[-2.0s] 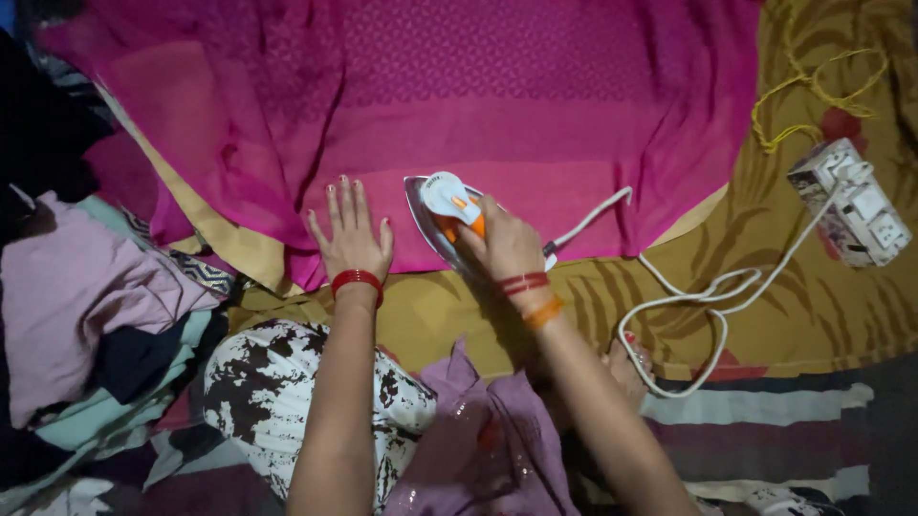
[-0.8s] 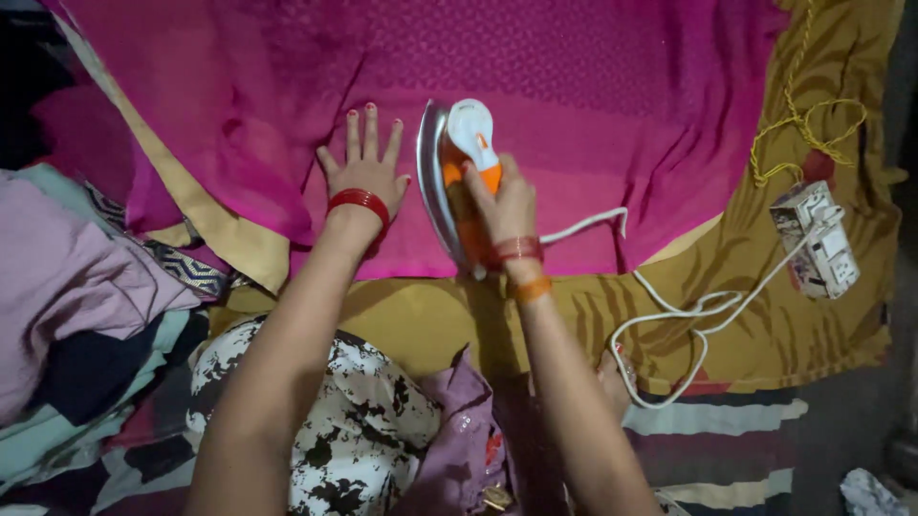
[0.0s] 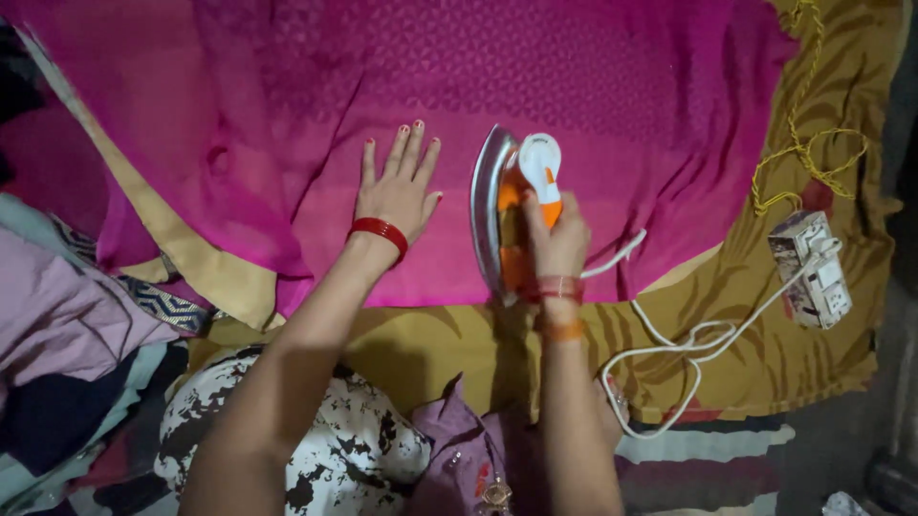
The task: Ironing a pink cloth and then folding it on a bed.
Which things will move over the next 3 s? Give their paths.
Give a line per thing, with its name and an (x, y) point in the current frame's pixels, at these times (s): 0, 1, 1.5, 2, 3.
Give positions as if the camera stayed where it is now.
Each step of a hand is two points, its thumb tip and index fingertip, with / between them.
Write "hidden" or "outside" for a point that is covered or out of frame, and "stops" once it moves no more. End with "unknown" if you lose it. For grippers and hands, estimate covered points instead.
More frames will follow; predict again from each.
orange and white clothes iron: (514, 209) (604, 186) (605, 219) (634, 163) (631, 135)
left hand: (439, 194)/(434, 138) (447, 191)/(438, 134) (445, 178)/(426, 174) (441, 187)/(435, 166) (447, 191)/(449, 139)
right hand: (529, 195)/(546, 198) (625, 166)/(638, 176) (619, 204)/(632, 210) (653, 140)/(670, 149) (638, 137)/(663, 117)

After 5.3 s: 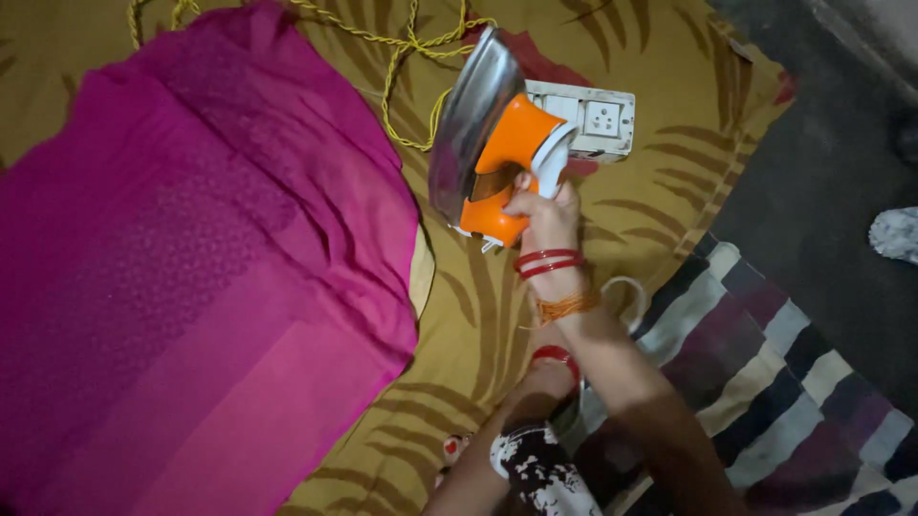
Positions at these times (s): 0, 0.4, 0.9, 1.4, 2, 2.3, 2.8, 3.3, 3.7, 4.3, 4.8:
orange and white clothes iron: (495, 143) (508, 211) (497, 214) (506, 214) stops
pink patterned cloth: (194, 272) (194, 272) (194, 272) (194, 272) (98, 299) (89, 305) (37, 344) (24, 361) (26, 371) (25, 373) (49, 366)
left hand: (567, 366)/(557, 346) (462, 364)/(474, 323) (314, 436)/(297, 401) (275, 457)/(258, 423) (318, 407)/(326, 377) (267, 401)/(270, 387) outside outside outside outside outside
right hand: (512, 201)/(528, 175) (507, 247)/(521, 214) (495, 234)/(509, 212) (398, 345)/(377, 341) (352, 336)/(345, 325) (346, 342)/(326, 331) (317, 336)/(309, 333) (183, 486)/(148, 484) (222, 379)/(187, 382) (263, 375)/(234, 381) (233, 312)/(201, 290)

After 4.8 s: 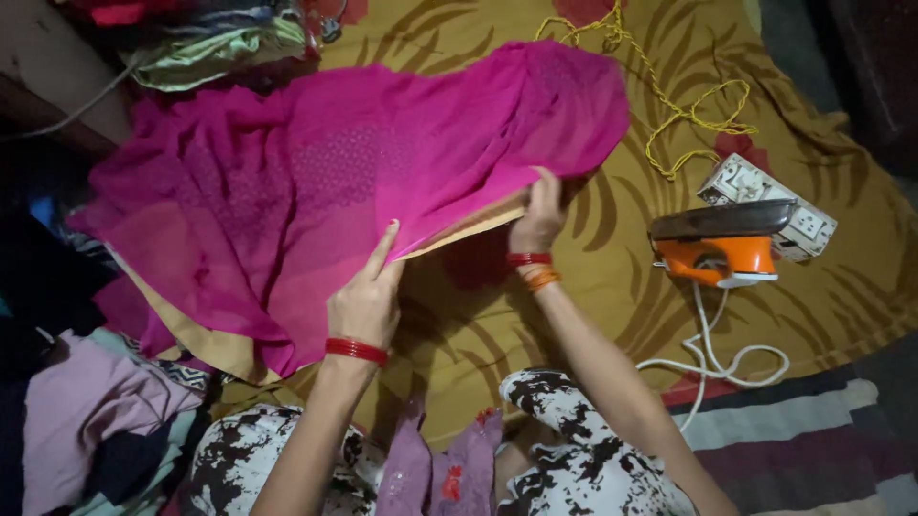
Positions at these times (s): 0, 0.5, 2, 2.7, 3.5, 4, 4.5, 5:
pink patterned cloth: (351, 179) (361, 182) (284, 50) (339, 192) (359, 211) (367, 203) (395, 240) (395, 238)
left hand: (379, 283)/(400, 252) (344, 291)/(365, 257) (62, 152)/(65, 137) (200, 326)/(201, 319) (336, 310)/(336, 302) (407, 248)/(394, 218) (398, 224)/(380, 197) (399, 222)/(380, 195)
right hand: (537, 189)/(531, 169) (598, 158)/(592, 137) unknown

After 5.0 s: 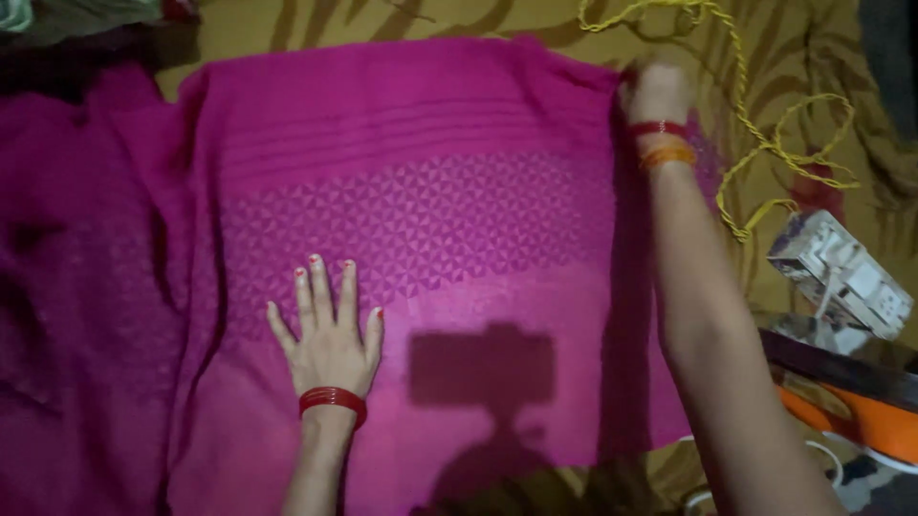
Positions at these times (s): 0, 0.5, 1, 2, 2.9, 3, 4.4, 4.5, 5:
orange and white clothes iron: (846, 401) (846, 401) (846, 401) (846, 401) (846, 401) (846, 401) (846, 401) (846, 401) (885, 414)
pink patterned cloth: (359, 272) (371, 274) (371, 274) (371, 274) (371, 274) (371, 274) (417, 288) (370, 238) (370, 238)
left hand: (376, 311)/(344, 261) (371, 306)/(336, 256) (361, 300)/(316, 255) (405, 320)/(373, 271) (378, 413)/(347, 362) (375, 414)/(344, 364) (404, 412)/(367, 372) stops
right hand: (633, 80)/(640, 59) (528, 143)/(530, 94) (324, 211)/(300, 167) (408, 317)/(422, 254) (538, 393)/(580, 345) (574, 392)/(620, 352) (720, 421)/(743, 422) (741, 430)/(779, 436) (866, 419)/(908, 421)

